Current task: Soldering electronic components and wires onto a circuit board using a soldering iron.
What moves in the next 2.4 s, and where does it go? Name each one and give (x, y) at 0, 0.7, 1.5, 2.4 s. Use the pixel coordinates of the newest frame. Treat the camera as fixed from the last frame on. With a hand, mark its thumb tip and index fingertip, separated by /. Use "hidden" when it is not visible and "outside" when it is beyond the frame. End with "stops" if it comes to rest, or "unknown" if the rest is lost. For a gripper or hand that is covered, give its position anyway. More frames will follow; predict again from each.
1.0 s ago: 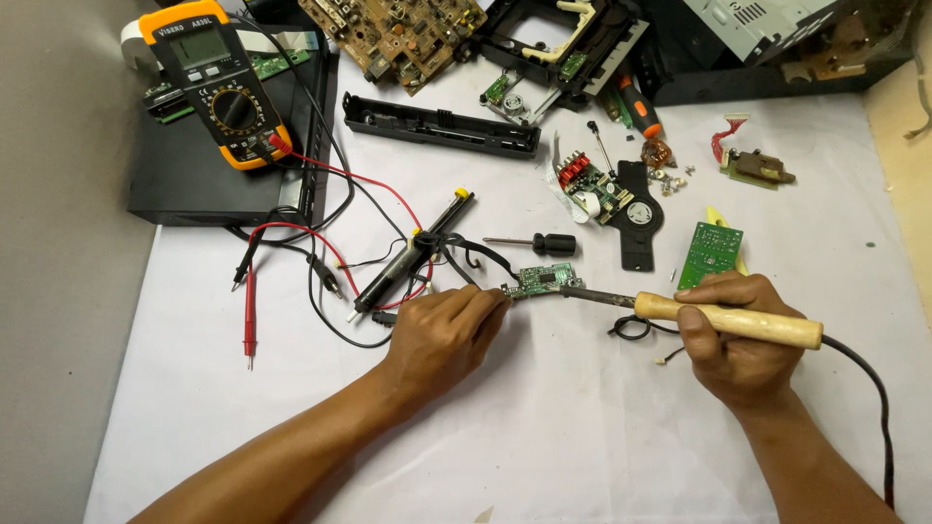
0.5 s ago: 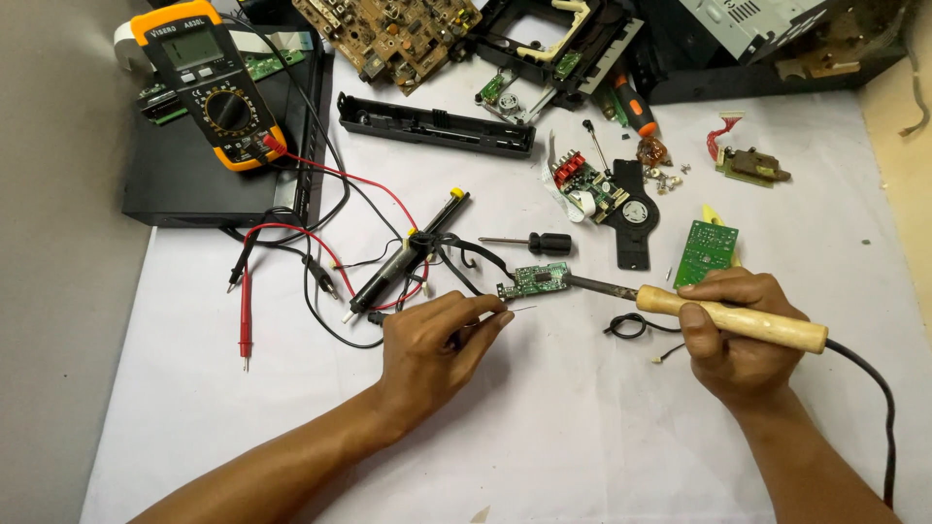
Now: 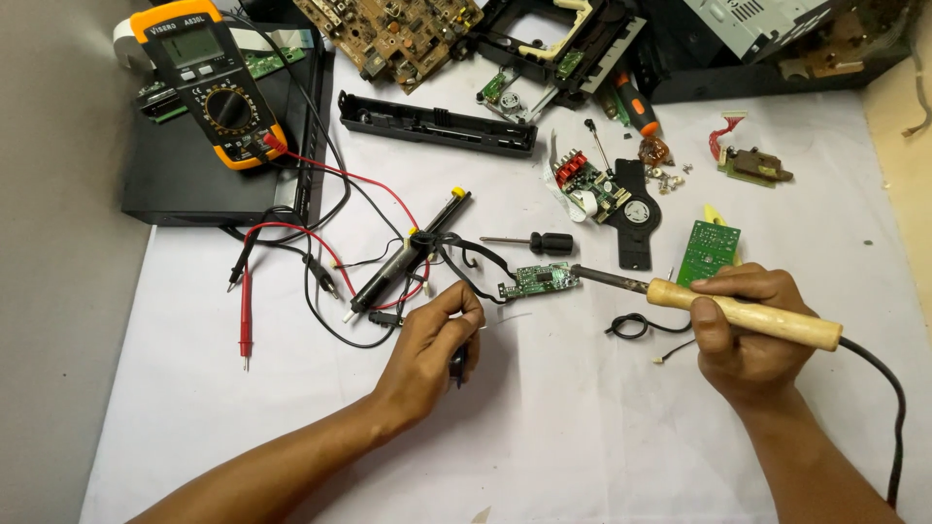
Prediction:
soldering iron with wooden handle: (711, 306) (711, 305) (708, 305) (691, 306)
solder wire on a small blue spool: (459, 360) (480, 361) hidden hidden
left hand: (473, 316)/(465, 338) (496, 317)/(512, 326) (492, 300)/(487, 309) (487, 297)/(491, 296)
right hand: (702, 297)/(710, 290) (703, 294)/(708, 288) (701, 297)/(709, 291) (680, 296)/(686, 294)

